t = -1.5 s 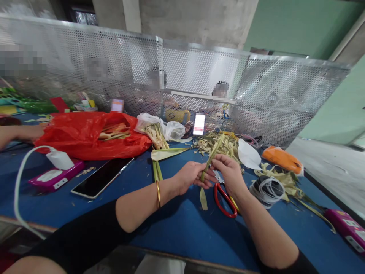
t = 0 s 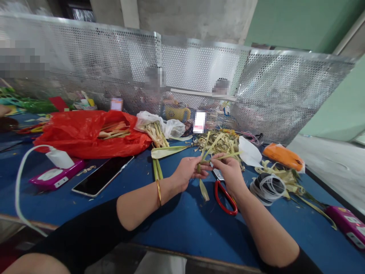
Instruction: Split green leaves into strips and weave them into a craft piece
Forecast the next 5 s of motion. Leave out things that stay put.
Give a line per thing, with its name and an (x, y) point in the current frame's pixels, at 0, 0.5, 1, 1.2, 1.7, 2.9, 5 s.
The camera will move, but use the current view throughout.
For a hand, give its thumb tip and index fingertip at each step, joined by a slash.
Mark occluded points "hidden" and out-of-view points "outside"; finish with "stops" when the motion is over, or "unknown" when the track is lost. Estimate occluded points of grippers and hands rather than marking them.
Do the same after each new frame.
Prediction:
green leaf-strip weaving: (204, 163) (199, 162) (202, 166) (208, 170) (203, 165) (192, 157) (202, 164)
left hand: (203, 156)/(210, 165) (198, 153)/(204, 156) (207, 158)/(210, 164) (216, 163)/(215, 172) (205, 162)/(209, 167) (195, 151)/(201, 152) (208, 167)/(207, 168)
right hand: (211, 159)/(213, 160) (206, 165)/(208, 168) (226, 151)/(226, 147) (207, 161)/(209, 156) (211, 164)/(208, 167) (201, 173)/(201, 176) (204, 169)/(200, 171)

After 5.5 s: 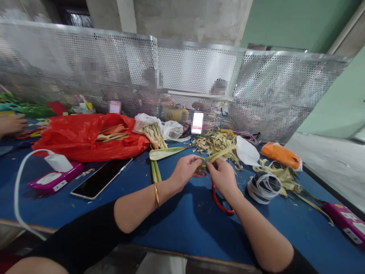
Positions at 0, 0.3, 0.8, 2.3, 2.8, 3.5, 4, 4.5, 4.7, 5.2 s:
left hand: (204, 160)/(204, 163) (201, 159)/(202, 163) (206, 166)/(209, 167) (210, 167)/(207, 165) (208, 163)/(205, 163) (205, 164)/(199, 162) (205, 165)/(202, 164) stops
right hand: (208, 162)/(210, 169) (208, 161)/(210, 170) (204, 163)/(207, 169) (210, 159)/(212, 166) (222, 161)/(212, 161) (209, 160)/(214, 174) (206, 167)/(217, 177) (210, 167)/(219, 176) (211, 168)/(218, 177) (209, 168)/(215, 177)

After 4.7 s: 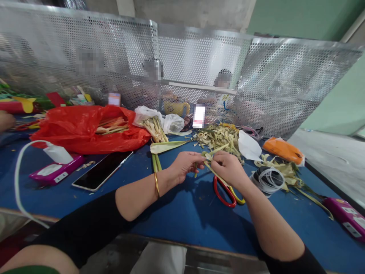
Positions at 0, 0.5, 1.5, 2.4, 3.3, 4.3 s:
green leaf-strip weaving: (206, 158) (206, 159) (214, 178) (203, 158) (198, 154) (199, 152)
left hand: (208, 160)/(205, 159) (206, 161)/(206, 162) (215, 184)/(215, 187) (208, 154)/(206, 159) (200, 148)/(201, 151) (202, 148)/(205, 150)
right hand: (213, 162)/(220, 171) (211, 162)/(217, 171) (215, 150)/(220, 158) (213, 153)/(213, 159) (197, 169)/(192, 165) (211, 154)/(209, 150)

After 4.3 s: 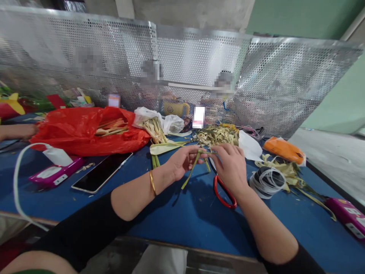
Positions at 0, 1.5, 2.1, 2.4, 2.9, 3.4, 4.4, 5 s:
green leaf-strip weaving: (199, 153) (199, 160) (207, 173) (210, 175) (209, 176) (205, 167) (201, 161) (202, 164)
left hand: (202, 149)/(205, 151) (208, 157)/(205, 163) (218, 178)/(212, 184) (219, 177)/(208, 185) (219, 173)/(210, 183) (213, 162)/(207, 170) (208, 161)/(206, 159) (206, 163)/(207, 163)
right hand: (211, 154)/(209, 151) (212, 157)/(210, 161) (206, 165)/(201, 163) (206, 160)/(211, 164) (210, 155)/(211, 161) (211, 161)/(213, 167) (198, 172)/(206, 182) (215, 154)/(212, 158)

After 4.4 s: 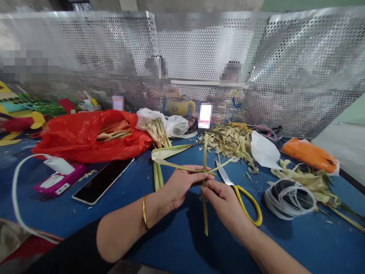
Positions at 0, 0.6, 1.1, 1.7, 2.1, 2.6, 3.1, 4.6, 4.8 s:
green leaf-strip weaving: (205, 174) (205, 178) (207, 182) (203, 178) (206, 182) (208, 187) (209, 181) (206, 182) (204, 180)
left hand: (213, 176)/(212, 171) (211, 177)/(212, 177) (215, 180)/(216, 187) (213, 175)/(209, 183) (216, 181)/(211, 187) (219, 189)/(214, 193) (214, 182)/(211, 187) (213, 183)/(212, 181) (210, 175)/(211, 180)
right hand: (201, 188)/(210, 200) (221, 168)/(218, 171) (222, 167)/(220, 173) (223, 169)/(221, 176) (223, 167)/(221, 175) (217, 173)/(215, 174) (215, 175)/(220, 186) (201, 204)/(201, 210) (202, 199)/(198, 199)

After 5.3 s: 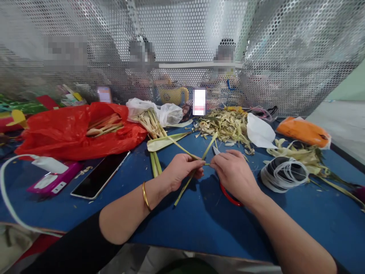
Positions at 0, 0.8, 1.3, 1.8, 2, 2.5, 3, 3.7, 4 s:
green leaf-strip weaving: (201, 162) (200, 160) (207, 173) (196, 160) (194, 158) (196, 161) (204, 162) (203, 158) (193, 154)
left hand: (210, 162)/(205, 166) (208, 157)/(204, 163) (226, 188)/(218, 196) (199, 152)/(206, 159) (194, 147)/(203, 153) (201, 150)/(206, 157) (208, 158)/(212, 163) (212, 163)/(210, 161) (202, 156)/(200, 154)
right hand: (212, 163)/(213, 169) (213, 162)/(213, 169) (201, 164)/(205, 173) (208, 169)/(206, 173) (204, 170)/(201, 175) (191, 184)/(187, 184) (214, 158)/(213, 163) (210, 157)/(211, 164) (206, 168)/(200, 167)

